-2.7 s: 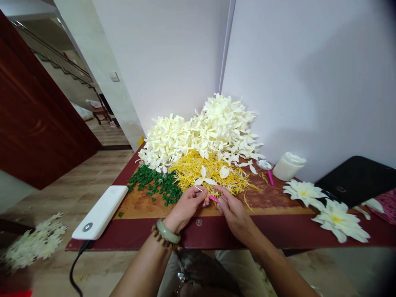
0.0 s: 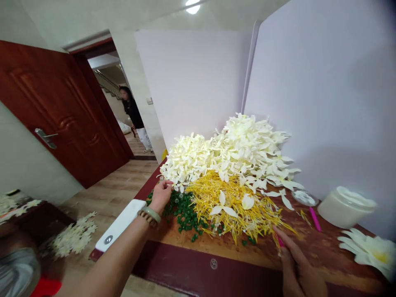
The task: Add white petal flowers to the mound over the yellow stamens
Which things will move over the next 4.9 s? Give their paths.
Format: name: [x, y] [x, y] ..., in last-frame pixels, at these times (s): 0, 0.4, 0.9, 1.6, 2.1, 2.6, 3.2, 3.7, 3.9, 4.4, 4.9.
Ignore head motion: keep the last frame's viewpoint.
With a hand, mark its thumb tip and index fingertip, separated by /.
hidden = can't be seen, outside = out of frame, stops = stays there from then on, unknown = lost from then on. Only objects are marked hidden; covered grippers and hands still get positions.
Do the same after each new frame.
pink-handled needle tool: [280, 242] [277, 239] [256, 235] [228, 230] hidden hidden hidden hidden hidden [242, 253] [232, 235]
white petal flower with yellow stamen: hidden hidden [203, 209] [226, 227] [231, 229] [232, 233] [232, 240] [230, 237] [227, 235] [227, 233] [229, 230]
small white petal piece: hidden hidden hidden hidden hidden hidden [211, 221] [212, 220] [214, 221] [225, 223] [228, 225]
left hand: [179, 183]/[177, 186] [180, 178]/[178, 181] [205, 204]/[207, 203] [222, 220]/[228, 225] [200, 203]/[201, 203] [174, 184]/[171, 187] [214, 213]/[206, 215] [215, 216]/[211, 215] [220, 223]/[217, 215] [226, 228]/[227, 218] [228, 231]/[231, 221]
right hand: [279, 249]/[272, 229] [276, 248]/[271, 227] [236, 242]/[221, 220] [232, 231]/[228, 209] [234, 232]/[227, 220] [236, 237]/[229, 224] [238, 240]/[228, 231] [236, 239]/[227, 229] [233, 238]/[223, 227] [235, 237]/[232, 219] [236, 234]/[235, 219]

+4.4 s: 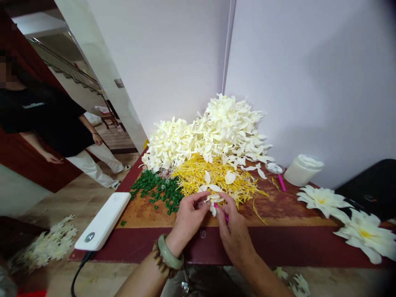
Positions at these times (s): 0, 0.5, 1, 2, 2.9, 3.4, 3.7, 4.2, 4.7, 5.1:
pink-handled needle tool: [226, 219] [218, 206] [222, 208] [232, 215] [232, 215] [228, 212] [227, 212] [226, 212] [225, 216] [231, 221]
white petal flower with yellow stamen: [213, 205] [215, 203] [219, 204] [225, 214] [226, 212] [223, 209] [224, 210] [220, 209] [218, 209] [221, 206]
three-lobed white petal piece: [208, 184] [208, 184] [208, 184] [208, 184] [208, 184] [207, 187] [206, 188] [208, 193] [213, 199] [219, 202]
left hand: [212, 202]/[213, 193] [214, 204]/[217, 195] [217, 211]/[214, 191] [185, 211]/[186, 221] [207, 189]/[203, 188] [202, 189]/[201, 187] [201, 189]/[199, 190] [204, 191]/[200, 195] [214, 199]/[213, 195] [220, 222]/[218, 196]
right hand: [220, 207]/[217, 193] [221, 205]/[220, 193] [222, 204]/[218, 197] [231, 213]/[224, 207] [233, 212]/[225, 206] [228, 209]/[222, 205] [229, 210]/[223, 205] [224, 210]/[220, 205] [223, 208]/[220, 206] [224, 208]/[223, 210]

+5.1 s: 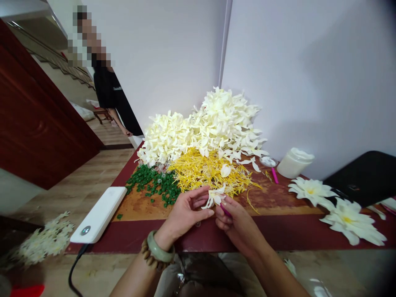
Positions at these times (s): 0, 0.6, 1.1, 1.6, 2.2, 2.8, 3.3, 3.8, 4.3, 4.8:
pink-handled needle tool: [225, 211] [219, 209] [219, 208] [224, 207] [229, 213] [221, 223] hidden hidden hidden hidden
white petal flower with yellow stamen: [215, 197] [212, 199] [213, 199] [220, 198] [224, 206] [214, 220] [212, 220] [208, 214] stops
left hand: [214, 213]/[212, 188] [210, 199]/[212, 191] [211, 203]/[212, 192] [215, 214]/[215, 192] [197, 229]/[198, 218] [196, 203]/[196, 198] [198, 207]/[200, 201] [203, 203]/[208, 202] [208, 204]/[213, 213] [208, 206]/[215, 218]
right hand: [219, 199]/[218, 201] [216, 200]/[214, 198] [217, 202]/[216, 199] [222, 200]/[219, 195] [227, 207]/[228, 207] [222, 219]/[214, 214] [220, 221]/[211, 212] [213, 215]/[209, 206] [214, 215]/[211, 198] [213, 212]/[203, 205]

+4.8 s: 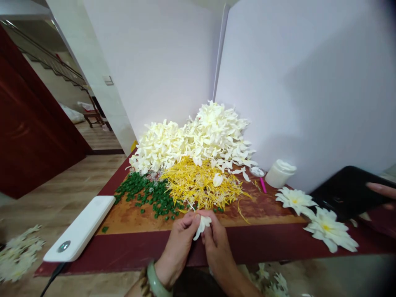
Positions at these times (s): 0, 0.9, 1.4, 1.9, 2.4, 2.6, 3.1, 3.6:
pink-handled needle tool: hidden [220, 222] [265, 219] hidden hidden hidden [231, 227] [225, 223]
white petal flower with yellow stamen: [203, 224] [214, 213] [256, 212] [258, 211] [262, 211] [254, 213] [223, 221] [218, 219]
white petal piece: [243, 172] [243, 172] [243, 172] [238, 169] [231, 165] [206, 193] [204, 205] [202, 207]
left hand: [201, 215]/[207, 227] [214, 221]/[218, 213] [218, 206]/[219, 202] [249, 172]/[249, 168] [232, 162]/[231, 162] [206, 190]/[206, 188] [199, 204]/[203, 200] [199, 204]/[202, 202]
right hand: [205, 221]/[196, 214] [205, 216]/[206, 208] [250, 208]/[249, 207] [253, 206]/[252, 205] [258, 207]/[256, 203] [250, 209]/[249, 207] [220, 220]/[214, 216] [218, 220]/[211, 217]

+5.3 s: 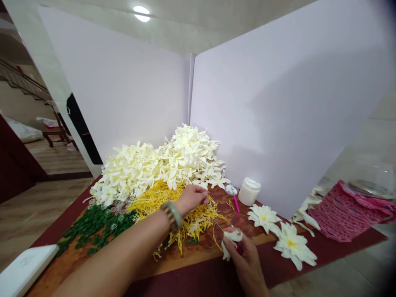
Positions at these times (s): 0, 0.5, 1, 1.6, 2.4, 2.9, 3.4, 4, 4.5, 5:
pink-handled needle tool: [239, 247] hidden hidden hidden [184, 267] [183, 263] [180, 262] [183, 261] hidden hidden
white petal flower with yellow stamen: [231, 240] [233, 239] [232, 240] [192, 248] [172, 256] [170, 255] [171, 256] [176, 255] [175, 261] [175, 257]
white petal piece: hidden hidden hidden [147, 229] [153, 273] [150, 243] stops
right hand: [225, 237]/[225, 231] [227, 234]/[225, 233] [226, 237]/[226, 231] [190, 248]/[188, 239] [173, 250]/[172, 236] [177, 238]/[180, 244] [176, 241]/[177, 245] [180, 241]/[182, 249] [177, 243]/[181, 250] [180, 243]/[180, 248]

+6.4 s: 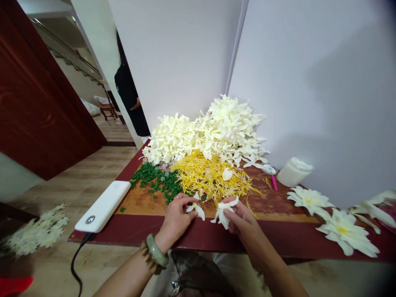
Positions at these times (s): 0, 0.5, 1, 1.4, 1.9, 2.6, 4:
pink-handled needle tool: hidden [234, 220] hidden hidden hidden [222, 219] hidden
white petal flower with yellow stamen: [224, 211] [221, 211] [221, 217] [215, 212] [213, 211] [212, 208] [213, 211]
white petal piece: [196, 208] [190, 193] [193, 193] [198, 194] [200, 195] [204, 203] hidden
left hand: [197, 212]/[200, 202] [191, 191]/[192, 189] [195, 191]/[196, 189] [202, 192]/[202, 190] [204, 196]/[200, 188] [209, 204]/[212, 199] [210, 218]/[218, 199]
right hand: [223, 207]/[223, 205] [225, 207]/[222, 206] [220, 214]/[219, 212] [213, 208]/[214, 208] [211, 206]/[213, 207] [213, 204]/[213, 207] [214, 206]/[213, 201]

